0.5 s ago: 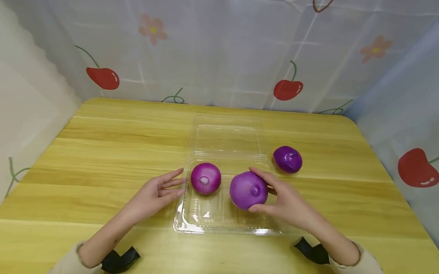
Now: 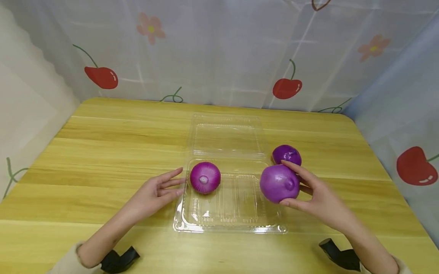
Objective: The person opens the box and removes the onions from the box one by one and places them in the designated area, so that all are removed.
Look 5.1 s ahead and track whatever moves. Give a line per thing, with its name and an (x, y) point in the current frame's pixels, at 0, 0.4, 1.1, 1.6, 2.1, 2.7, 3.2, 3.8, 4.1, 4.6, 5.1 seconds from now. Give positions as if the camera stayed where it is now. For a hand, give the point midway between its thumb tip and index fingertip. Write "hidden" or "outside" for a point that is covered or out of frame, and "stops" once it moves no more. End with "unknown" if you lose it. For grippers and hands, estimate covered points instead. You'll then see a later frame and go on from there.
light purple onion: (279, 183) (303, 183) (297, 193) stops
magenta onion with white tip: (205, 177) (205, 177) (205, 177) (205, 177) (205, 177) (205, 177) (205, 177) (205, 177) (206, 181) (205, 187) (205, 188)
right hand: (282, 182) (306, 181) (301, 189) (300, 189) (302, 188) (288, 162) (226, 159) (206, 173) (205, 177) (204, 183) (203, 182)

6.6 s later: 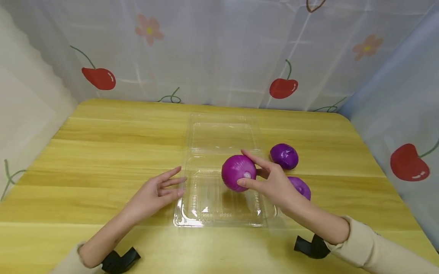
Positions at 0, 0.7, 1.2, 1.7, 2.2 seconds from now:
magenta onion with white tip: (239, 173) (304, 155) (316, 169) (312, 172) (312, 173)
right hand: (241, 165) (309, 147) (322, 161) (317, 164) (317, 164)

